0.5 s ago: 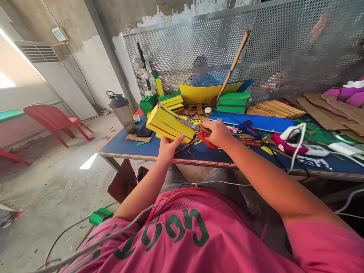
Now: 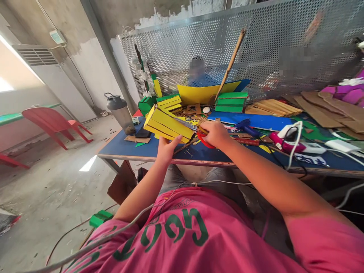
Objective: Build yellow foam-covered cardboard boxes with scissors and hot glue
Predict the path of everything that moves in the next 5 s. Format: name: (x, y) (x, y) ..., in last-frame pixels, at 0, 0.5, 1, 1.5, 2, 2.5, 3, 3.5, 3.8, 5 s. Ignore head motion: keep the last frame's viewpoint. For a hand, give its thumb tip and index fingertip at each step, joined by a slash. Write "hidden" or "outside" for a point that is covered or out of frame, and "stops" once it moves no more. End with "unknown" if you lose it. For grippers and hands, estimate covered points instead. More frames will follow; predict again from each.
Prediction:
yellow foam-covered cardboard box: (168, 126) (168, 125) (168, 125) (169, 125) (169, 125) (167, 124) (165, 125) (165, 125) (161, 125) (157, 126)
left hand: (180, 135)/(174, 127) (180, 135)/(172, 126) (182, 136)/(174, 127) (183, 137)/(176, 127) (183, 136)/(177, 129) (178, 134)/(171, 128) (177, 134)/(169, 127) (177, 133)/(170, 126) (169, 131)/(165, 125) (169, 135)/(162, 126)

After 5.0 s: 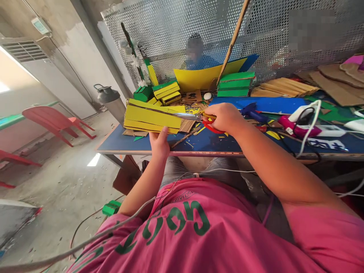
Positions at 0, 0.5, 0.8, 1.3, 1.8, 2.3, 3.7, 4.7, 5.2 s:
yellow foam-covered cardboard box: (152, 118) (152, 118) (148, 120) (145, 120) (146, 121) (145, 122) (147, 120) stops
left hand: (166, 127)/(158, 117) (166, 128)/(156, 116) (163, 130)/(152, 117) (160, 131)/(149, 118) (160, 133)/(150, 118) (159, 133)/(148, 117) (160, 131)/(150, 116) stops
right hand: (205, 120)/(208, 121) (205, 123)/(208, 121) (206, 123)/(207, 121) (204, 124)/(206, 122) (203, 127)/(207, 126) (203, 126)/(205, 123) (201, 127)/(208, 124) (200, 127)/(205, 126) (202, 123)/(204, 125)

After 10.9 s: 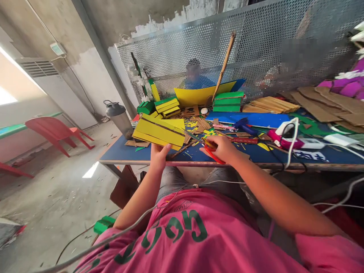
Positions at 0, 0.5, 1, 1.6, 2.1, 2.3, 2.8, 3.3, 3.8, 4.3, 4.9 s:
yellow foam-covered cardboard box: (159, 132) (166, 133) stops
left hand: (169, 143)/(163, 132) (179, 147)/(171, 134) (179, 149)/(174, 139) stops

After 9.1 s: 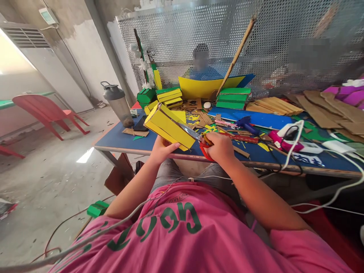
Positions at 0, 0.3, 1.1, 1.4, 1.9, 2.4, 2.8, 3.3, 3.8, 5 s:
yellow foam-covered cardboard box: (169, 127) (169, 127) (170, 128) (170, 128) (169, 128) (185, 141) (187, 136) (183, 132) (182, 132) (179, 133)
red-handled scissors: (201, 140) (202, 138) (201, 139) (201, 139) (204, 139) (210, 139) (211, 135) (214, 131) (213, 133) (207, 135)
left hand: (180, 143)/(175, 134) (179, 143)/(174, 133) (182, 145)/(178, 136) (182, 145)/(177, 135) (181, 145)/(177, 136) (184, 144)/(176, 122) (174, 143)/(177, 122) (178, 146)/(171, 121) (175, 148)/(166, 120) (175, 140)/(163, 122)
right hand: (204, 143)/(207, 145) (204, 142)/(211, 145) (204, 140)/(207, 144) (204, 142)/(207, 146) (205, 141)/(211, 144) (201, 143)/(211, 145) (202, 143)/(211, 144) (205, 139)/(214, 143) (203, 140)/(211, 143) (207, 138)/(211, 139)

